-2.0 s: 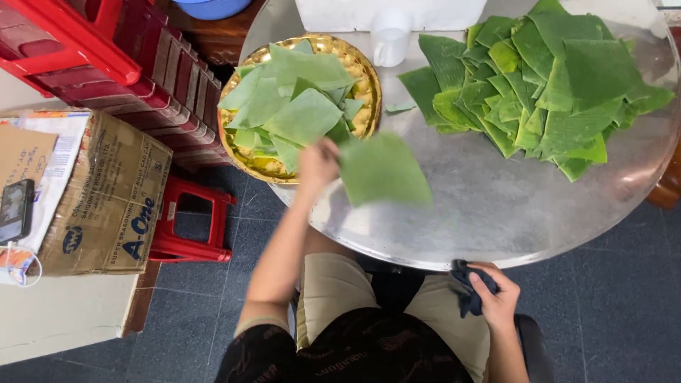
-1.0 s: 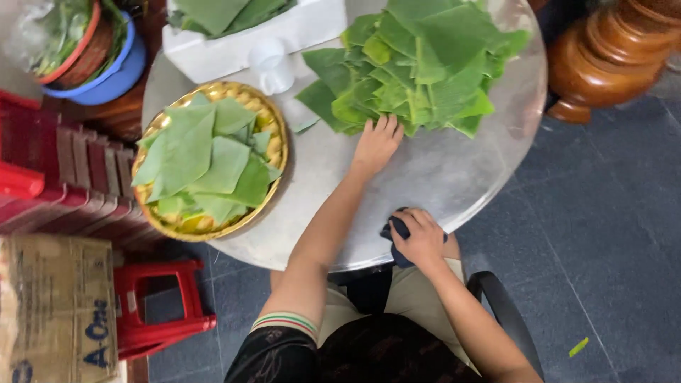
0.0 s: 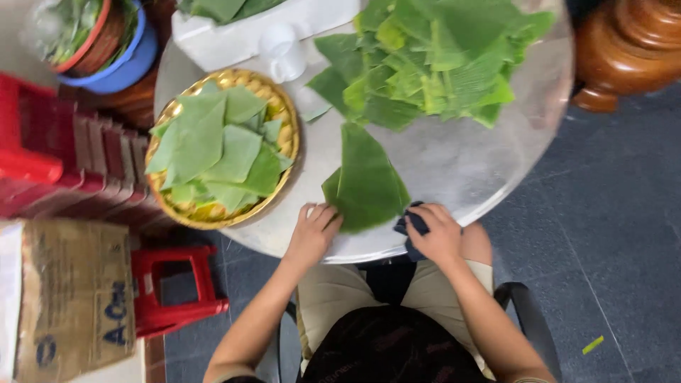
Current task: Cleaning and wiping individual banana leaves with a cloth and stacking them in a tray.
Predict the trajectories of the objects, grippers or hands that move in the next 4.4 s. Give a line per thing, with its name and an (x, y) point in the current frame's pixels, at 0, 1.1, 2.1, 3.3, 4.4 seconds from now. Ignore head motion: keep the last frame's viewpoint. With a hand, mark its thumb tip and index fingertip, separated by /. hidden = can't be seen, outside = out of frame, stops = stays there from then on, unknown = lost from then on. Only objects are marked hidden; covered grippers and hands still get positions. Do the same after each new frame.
dark cloth: (413, 227) (342, 217) (363, 170) (341, 223) (384, 147)
rounded triangular banana leaf: (371, 181) (354, 185) (364, 217) (366, 193) (369, 208)
square banana leaf: (334, 188) (321, 198) (325, 199) (332, 193) (331, 195)
left hand: (337, 222)/(341, 220) (331, 236)/(330, 229) (333, 235)/(333, 227) (333, 234)/(332, 224) (345, 228)/(332, 226)
right hand: (408, 218)/(410, 210) (334, 230)/(328, 216) (342, 152)/(349, 147) (342, 231)/(330, 215) (374, 152)/(375, 137)

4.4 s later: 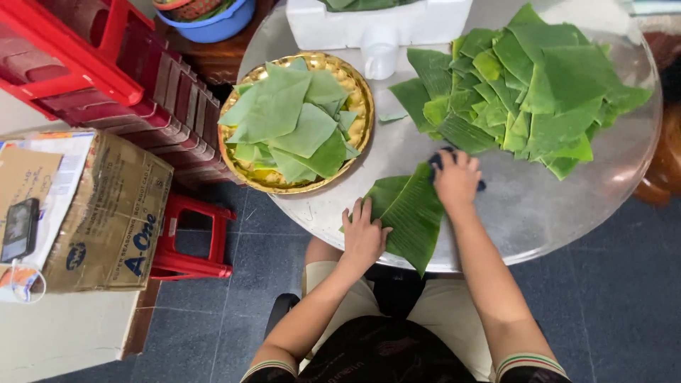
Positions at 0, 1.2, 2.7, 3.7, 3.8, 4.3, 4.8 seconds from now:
dark cloth: (447, 166) (491, 235) (519, 239) (473, 190) (483, 175) (460, 190) (462, 191)
rounded triangular banana leaf: (416, 218) (421, 222) (479, 195) (462, 217) (464, 209) (473, 218) (484, 187)
square banana leaf: (384, 195) (392, 192) (339, 200) (345, 201) stops
left hand: (389, 230)/(377, 223) (391, 219)/(390, 219) (389, 216)/(398, 192) (424, 205)/(432, 193) stops
right hand: (436, 167)/(441, 154) (489, 226)/(502, 215) (536, 224)/(537, 220) (454, 181)/(452, 167) (469, 168)/(468, 154) (445, 182)/(443, 173) (444, 200)/(440, 184)

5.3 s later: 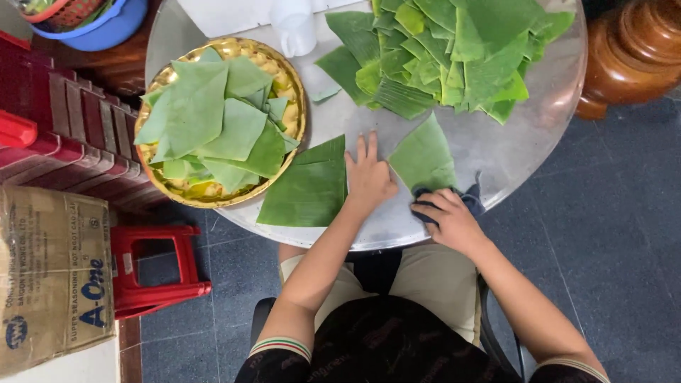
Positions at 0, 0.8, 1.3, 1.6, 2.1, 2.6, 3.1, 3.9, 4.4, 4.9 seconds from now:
dark cloth: (443, 204) (382, 167) (415, 143) (387, 158) (388, 137) (371, 165) (400, 227) (400, 211) (390, 169) (406, 163)
rounded triangular banana leaf: (427, 163) (407, 192) (397, 178) (400, 188) (399, 184) (405, 170) (398, 166) (398, 164) (398, 172) (395, 177)
left hand: (389, 182)/(384, 176) (372, 188)/(358, 160) (379, 188)/(360, 164) (378, 187)/(358, 169) (379, 186)/(359, 170) (370, 190)/(357, 171) (379, 195)/(359, 165) (382, 211)/(363, 178) (375, 174)/(366, 171) (382, 199)/(364, 175)
right hand: (427, 217)/(411, 208) (391, 161)/(379, 140) (421, 133)/(413, 127) (384, 158)/(380, 151) (388, 146)/(382, 139) (373, 176)/(365, 161) (404, 235)/(404, 237) (402, 222)/(398, 218) (392, 173)/(385, 163) (405, 174)/(404, 173)

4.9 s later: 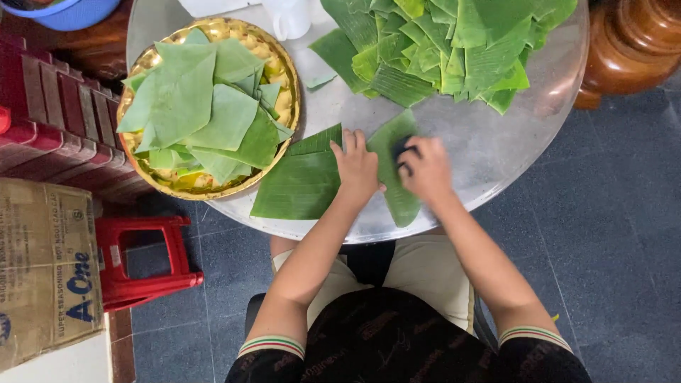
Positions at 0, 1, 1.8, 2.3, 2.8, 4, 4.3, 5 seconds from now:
dark cloth: (406, 154) (382, 154) (454, 164) stops
rounded triangular banana leaf: (395, 168) (405, 161) (403, 162) (257, 79) (199, 108) stops
square banana leaf: (297, 184) (297, 184) (297, 184) (297, 184) (310, 184) (366, 171) stops
left hand: (382, 191)/(363, 165) (386, 188)/(367, 164) (375, 152)/(372, 147) (220, 111)/(213, 90) (302, 204)/(293, 204) (338, 229)/(336, 206) (264, 190)/(246, 200) (195, 331)/(156, 323)
right hand: (405, 165)/(404, 164) (383, 171)/(370, 150) (459, 160)/(457, 148) (460, 160)/(459, 148) (459, 163)/(457, 149) stops

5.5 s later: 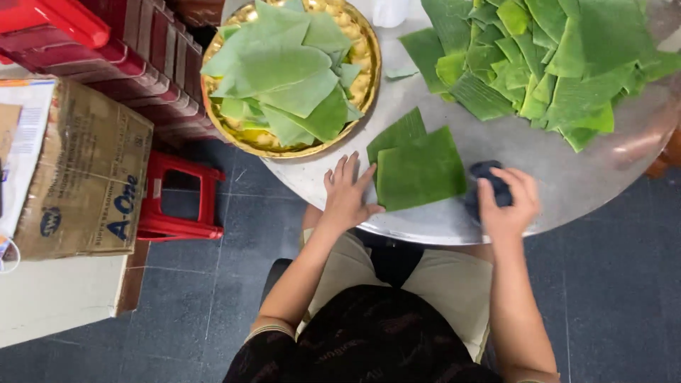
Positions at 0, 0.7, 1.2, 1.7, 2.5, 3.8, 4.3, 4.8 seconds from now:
dark cloth: (486, 186) (389, 150) (453, 129) (434, 134) (462, 165) (384, 174) stops
square banana leaf: (419, 170) (424, 171) (416, 171) (406, 176) (412, 171) (422, 167) stops
left hand: (380, 212)/(374, 168) (385, 216)/(378, 160) (388, 210)/(378, 163) (362, 183)/(378, 166) (370, 173)/(378, 164) (364, 214)/(368, 212) (344, 200)/(347, 199) (313, 198)/(313, 194)
right hand: (482, 179)/(494, 170) (384, 156)/(385, 147) (450, 127)/(451, 120) (432, 137)/(432, 129) (458, 168)/(459, 160) (373, 186)/(379, 171) (382, 181)/(379, 177) (385, 184)/(377, 175)

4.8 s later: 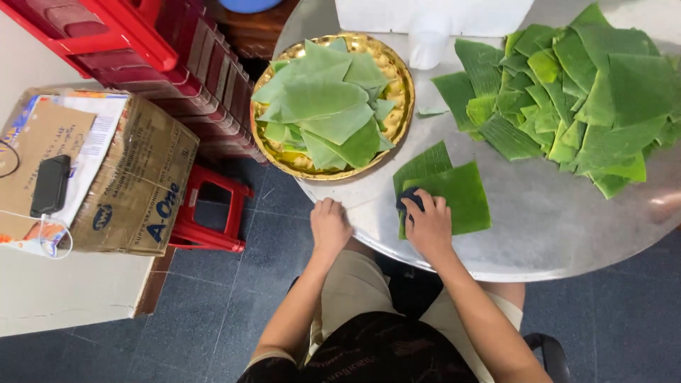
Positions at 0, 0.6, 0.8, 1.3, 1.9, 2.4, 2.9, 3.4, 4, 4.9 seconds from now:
dark cloth: (411, 201) (413, 203) (411, 207) (457, 175) (495, 204) (539, 224) (536, 228) (535, 228) (394, 196) (395, 195)
square banana leaf: (449, 199) (449, 199) (450, 203) (438, 217) (453, 231) (457, 223) (455, 225) (445, 197) (453, 203) (451, 202)
left hand: (340, 220)/(341, 216) (322, 241)/(316, 227) (394, 238)/(393, 198) (408, 245)/(402, 198) (419, 244)/(417, 202) (426, 205)/(429, 189) (426, 195)/(424, 195) (434, 241)/(442, 240) (389, 217)/(384, 208) (387, 215)/(384, 196)
right hand: (411, 213)/(404, 203) (412, 213)/(408, 204) (408, 218)/(406, 209) (451, 183)/(447, 173) (493, 200)/(491, 193) (540, 220)/(543, 213) (537, 224)/(539, 218) (537, 224)/(540, 218) (396, 206)/(384, 194) (400, 205)/(389, 199)

